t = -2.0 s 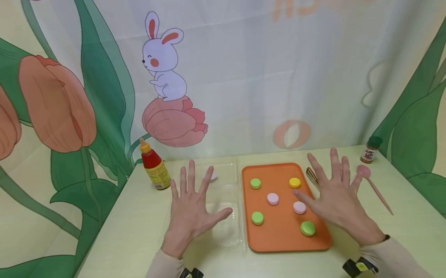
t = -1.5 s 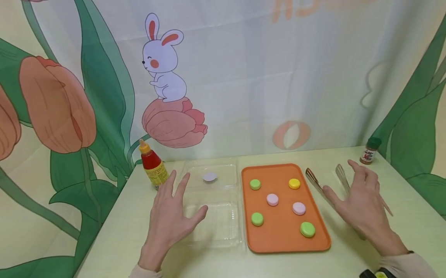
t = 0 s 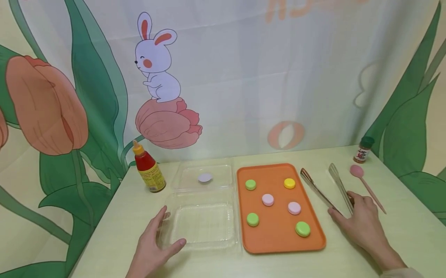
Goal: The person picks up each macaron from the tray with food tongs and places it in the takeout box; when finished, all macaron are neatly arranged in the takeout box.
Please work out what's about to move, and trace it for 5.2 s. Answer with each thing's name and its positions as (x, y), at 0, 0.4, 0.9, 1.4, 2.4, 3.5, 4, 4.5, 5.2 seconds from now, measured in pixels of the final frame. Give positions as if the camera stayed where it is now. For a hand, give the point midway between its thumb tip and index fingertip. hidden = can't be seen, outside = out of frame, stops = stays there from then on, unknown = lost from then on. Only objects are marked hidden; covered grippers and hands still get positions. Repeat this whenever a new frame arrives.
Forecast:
metal food tongs: (335, 198) (339, 194) (332, 189) (323, 192) (311, 197) (301, 189) (272, 185) (234, 192) (209, 209)
yellow macaron: (289, 183) (289, 183) (289, 183) (289, 183) (289, 183) (282, 175) (252, 170) (212, 184) (190, 207)
right hand: (331, 195) (333, 190) (327, 189) (318, 194) (310, 200) (304, 196) (279, 192) (244, 197) (222, 211)

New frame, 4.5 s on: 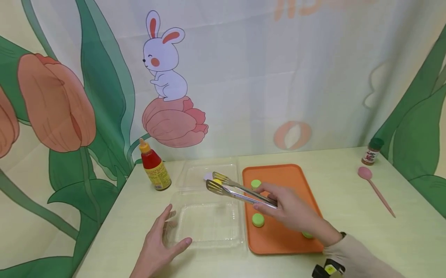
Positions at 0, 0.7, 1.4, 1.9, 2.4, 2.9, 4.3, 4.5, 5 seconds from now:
metal food tongs: (244, 192) (218, 209) (213, 211) (216, 209) (231, 194) (261, 183) (304, 205) stops
yellow macaron: (217, 183) (196, 206) (195, 210) (194, 214) stops
right hand: (250, 198) (227, 211) (220, 210) (224, 206) (241, 198) (268, 190) (304, 208) (305, 209) (304, 211)

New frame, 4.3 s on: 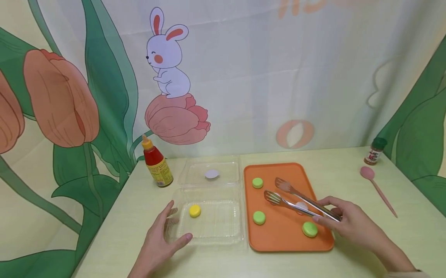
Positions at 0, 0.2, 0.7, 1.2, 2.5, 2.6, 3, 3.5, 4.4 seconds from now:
metal food tongs: (305, 204) (306, 205) (305, 207) (305, 208) (299, 198) (295, 196) (271, 194) (243, 204) (231, 206)
pink macaron: (275, 198) (275, 198) (275, 198) (275, 198) (267, 182) (263, 180) (239, 183) (217, 199) (208, 206)
right hand: (306, 206) (306, 208) (305, 210) (304, 212) (301, 202) (298, 202) (276, 201) (254, 210) (244, 211)

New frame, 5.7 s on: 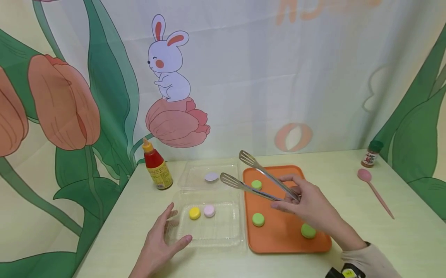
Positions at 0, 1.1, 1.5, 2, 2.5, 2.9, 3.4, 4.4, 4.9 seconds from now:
metal food tongs: (263, 184) (288, 185) (284, 187) (283, 190) (282, 189) (281, 189) (284, 189) (283, 183) (267, 190)
green macaron: (256, 185) (256, 185) (256, 185) (256, 185) (257, 184) (257, 184) (260, 180) (255, 173) (237, 181)
right hand: (270, 190) (293, 189) (288, 190) (287, 192) (285, 192) (285, 192) (289, 193) (288, 190) (274, 194)

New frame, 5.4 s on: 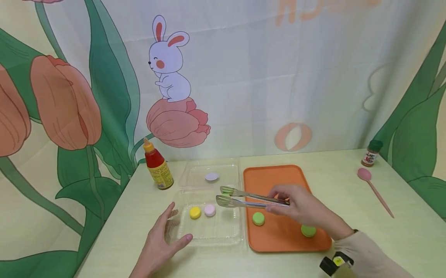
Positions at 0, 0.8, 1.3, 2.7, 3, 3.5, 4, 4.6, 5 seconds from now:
metal food tongs: (254, 200) (245, 205) (244, 206) (313, 188) (327, 198) (324, 214) (325, 216) (329, 218) (329, 217)
green macaron: (226, 196) (224, 207) (224, 211) stops
right hand: (263, 203) (254, 205) (253, 206) (315, 194) (326, 201) (324, 216) (325, 219) (329, 221) (331, 222)

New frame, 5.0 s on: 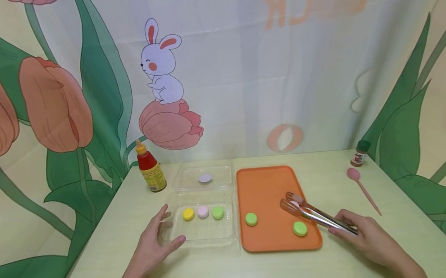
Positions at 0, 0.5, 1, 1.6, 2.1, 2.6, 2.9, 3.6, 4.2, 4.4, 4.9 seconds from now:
metal food tongs: (320, 215) (318, 212) (300, 209) (244, 208) (217, 219) (209, 226) (206, 227) (206, 226) (219, 204) (226, 195) (254, 181)
pink macaron: (293, 205) (291, 198) (272, 195) (217, 201) (194, 216) (188, 227) (186, 229) (187, 234) stops
right hand: (322, 221) (321, 218) (305, 216) (257, 213) (232, 220) (224, 223) (219, 224) (219, 224) (235, 211) (240, 204) (263, 191)

